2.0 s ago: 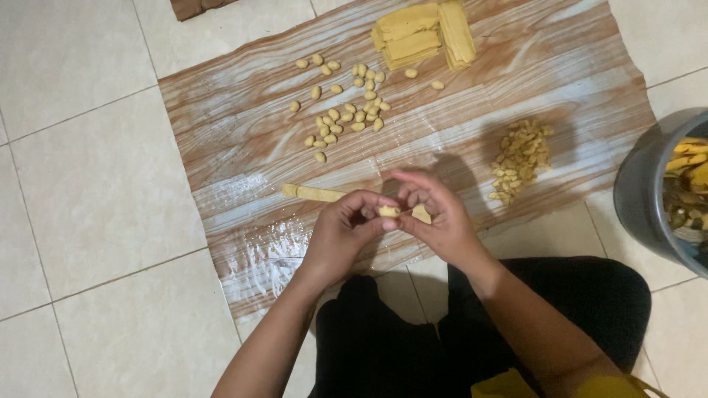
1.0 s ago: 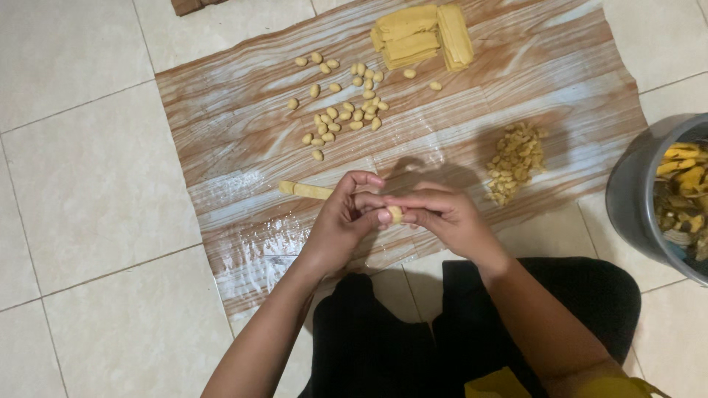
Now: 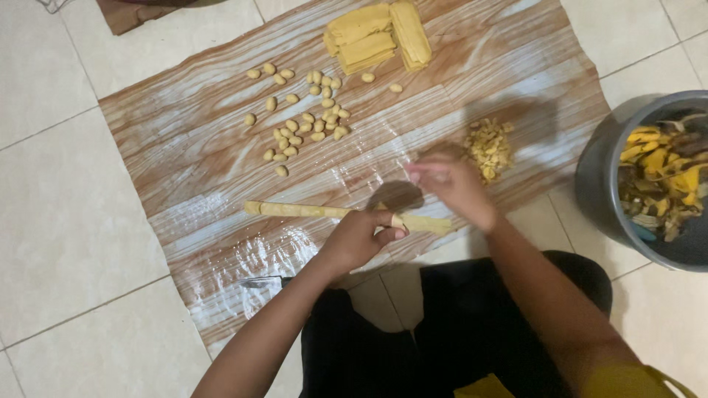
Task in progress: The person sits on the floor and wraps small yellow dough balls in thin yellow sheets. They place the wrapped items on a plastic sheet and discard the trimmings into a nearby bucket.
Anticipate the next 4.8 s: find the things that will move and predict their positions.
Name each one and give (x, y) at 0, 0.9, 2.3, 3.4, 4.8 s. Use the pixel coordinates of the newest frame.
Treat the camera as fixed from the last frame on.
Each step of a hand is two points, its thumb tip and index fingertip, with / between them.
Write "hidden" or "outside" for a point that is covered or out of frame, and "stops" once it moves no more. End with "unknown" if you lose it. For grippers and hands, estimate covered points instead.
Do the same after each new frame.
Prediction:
yellow dough strip: (420, 223) (375, 216) (353, 215) hidden (373, 226)
small yellow dough ball: hidden hidden (368, 222) (368, 230) (316, 161)
left hand: (402, 235)/(402, 223) (337, 233)/(338, 226) (364, 224)/(353, 204) (365, 232)/(361, 212) (359, 222)/(349, 218)
right hand: (420, 179)/(417, 169) (373, 151)/(371, 142) (371, 229)/(373, 209) (379, 242)/(368, 210) (424, 330)/(423, 329)

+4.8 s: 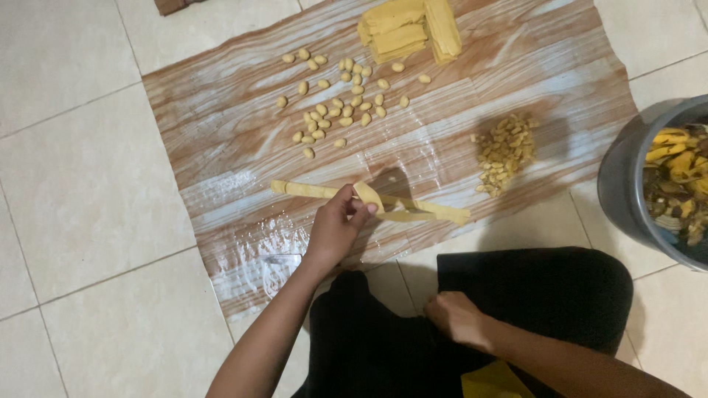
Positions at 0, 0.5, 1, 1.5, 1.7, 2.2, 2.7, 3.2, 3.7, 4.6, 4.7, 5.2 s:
yellow dough strip: (387, 213) (389, 218) (398, 211) (394, 201) (395, 205) (390, 210) (384, 206) (388, 215) (399, 222) (382, 212) (361, 206) (394, 218)
small yellow dough ball: hidden hidden hidden hidden hidden hidden hidden hidden (375, 220) (379, 223) (374, 224) (400, 224)
left hand: (374, 209)/(364, 206) (375, 212)/(361, 203) (376, 205)/(371, 197) (361, 196)/(358, 189) (366, 203)/(364, 194) (364, 207)/(358, 196) (369, 201)/(364, 187) (389, 216)/(377, 196) (377, 221)/(377, 206) (375, 214)/(369, 198) (376, 215)/(371, 203) (389, 214)/(395, 201)
right hand: (430, 324)/(429, 322) (432, 351)/(420, 342) (471, 193)/(475, 193) (474, 218)/(475, 215) (472, 215)/(474, 214) (623, 171)/(627, 167) (478, 210)/(475, 202) (399, 214)/(396, 205) (377, 237)/(379, 214) (383, 231)/(380, 209) (384, 234)/(380, 210) (397, 222)/(397, 217)

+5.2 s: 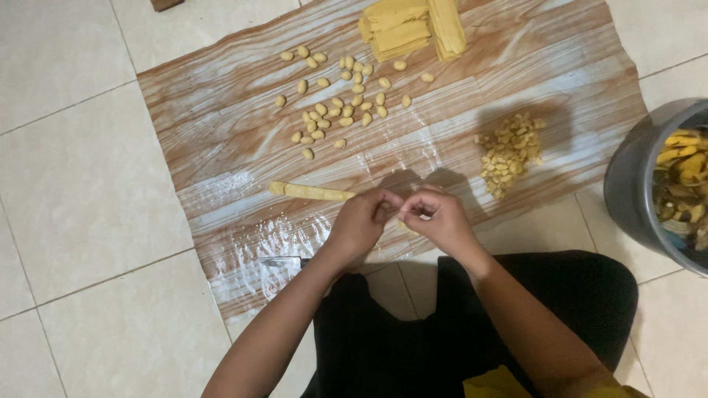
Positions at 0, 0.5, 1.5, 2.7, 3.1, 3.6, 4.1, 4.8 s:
yellow dough strip: (396, 214) (390, 216) (407, 215) (386, 209) (382, 214) (377, 221) (369, 203) (402, 216)
small yellow dough ball: (402, 221) (335, 143) stops
small yellow dough ball: hidden hidden (380, 222) (394, 220) (385, 178) (373, 124) stops
left hand: (391, 210)/(398, 197) (391, 219)/(389, 214) (380, 209)/(376, 195) (390, 215)/(388, 212) (405, 220)/(403, 218) (371, 206)/(371, 201) (384, 211)/(373, 194) (393, 224)/(389, 216)
right hand: (398, 218)/(399, 213) (472, 141)/(472, 138) (381, 230)/(384, 207) (393, 227)/(394, 217) (415, 205)/(407, 199) (470, 158)/(468, 153) (392, 219)/(394, 204) (404, 230)/(401, 215)

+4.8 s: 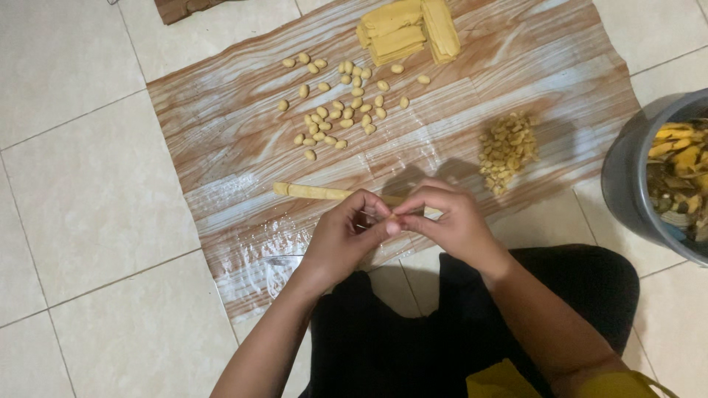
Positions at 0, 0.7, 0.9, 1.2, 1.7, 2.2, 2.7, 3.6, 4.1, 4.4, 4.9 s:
yellow dough strip: (398, 211) (407, 218) (406, 219) (404, 220) (402, 223) (410, 219) (417, 215) (401, 224) hidden hidden hidden
small yellow dough ball: (394, 218) (395, 221) (395, 220) (394, 219) (396, 224) (396, 223) (397, 218) (393, 214) (390, 233) (375, 224) hidden
left hand: (389, 219)/(386, 212) (391, 216)/(385, 204) (395, 219)/(386, 214) (398, 227)/(401, 216) (394, 220)/(395, 205) (400, 226)/(402, 211) (395, 219)/(401, 206) (391, 219)/(394, 201) (380, 225)/(399, 229) (335, 221)/(377, 217) (304, 241)/(321, 243)
right hand: (401, 226)/(398, 210) (399, 231)/(396, 204) (401, 228)/(398, 213) (403, 224)/(404, 215) (403, 233)/(400, 205) (406, 226)/(407, 217) (410, 228)/(416, 216) (410, 222)/(417, 204) (384, 241)/(389, 213) (375, 221)/(373, 209) (366, 167)/(365, 161)

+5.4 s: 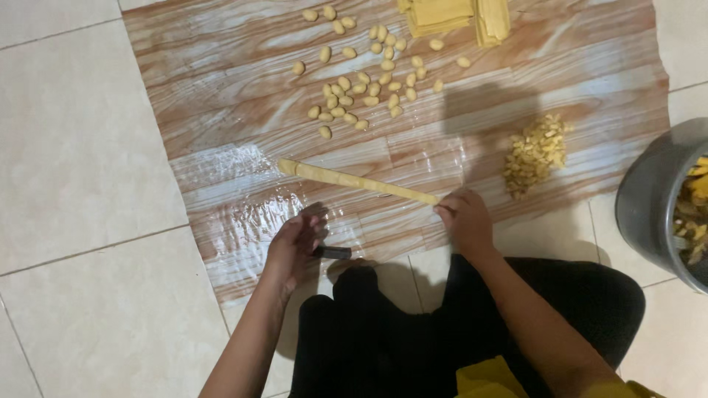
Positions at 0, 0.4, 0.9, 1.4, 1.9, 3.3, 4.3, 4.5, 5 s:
long yellow dough strip: (371, 185) (332, 181) (241, 195) (640, 382) (519, 278) (495, 281) (446, 220) stops
small yellow dough ball: hidden hidden hidden hidden hidden (449, 259) (435, 252) (438, 253) (432, 244)
left hand: (297, 219)/(311, 216) (359, 203)/(357, 189) outside (407, 200)/(428, 207) (425, 235)/(432, 233) (459, 318)/(458, 302) (427, 252)/(411, 240) (431, 254)/(424, 243) (431, 254)/(429, 238)
right hand: (440, 209)/(446, 207) (362, 187)/(367, 183) (502, 191)/(507, 178) (516, 202)/(514, 194) (487, 199)/(496, 200) (460, 255)/(458, 247) (446, 259)/(447, 248) (448, 258)/(449, 247) (436, 254)/(437, 237)

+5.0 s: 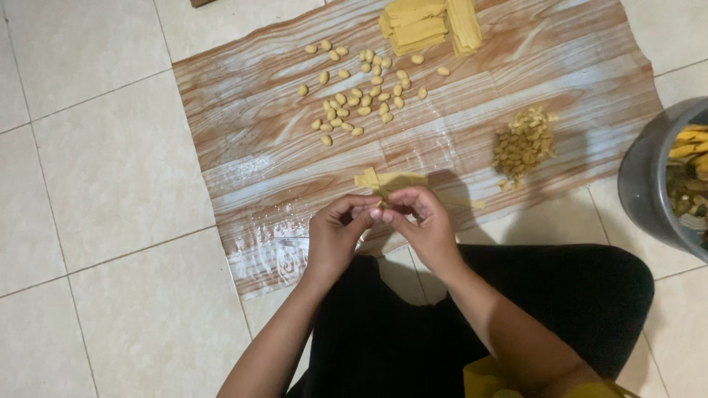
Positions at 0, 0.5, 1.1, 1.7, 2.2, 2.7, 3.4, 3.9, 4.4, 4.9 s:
long yellow dough strip: (387, 179) (393, 185) (398, 190) (396, 192) (401, 195) (399, 190) (402, 190) (389, 193) stops
small yellow dough ball: (382, 206) (398, 192) (458, 200) (454, 210) (450, 189) (431, 201) (398, 222) stops
left hand: (380, 213)/(379, 202) (389, 187)/(389, 184) (379, 215)/(387, 204) (348, 161)/(348, 163) (393, 206)/(393, 196) (392, 201)/(379, 189) (387, 219)/(394, 205) (393, 226)/(398, 213) (392, 221)/(383, 206) (399, 230)/(401, 210)
right hand: (386, 215)/(386, 200) (402, 198)/(402, 182) (462, 204)/(462, 192) (461, 215)/(464, 202) (452, 197)/(459, 187) (397, 232)/(402, 213) (390, 240)/(398, 215) (401, 228)/(399, 211) (393, 238)/(394, 213) (405, 226)/(402, 204)

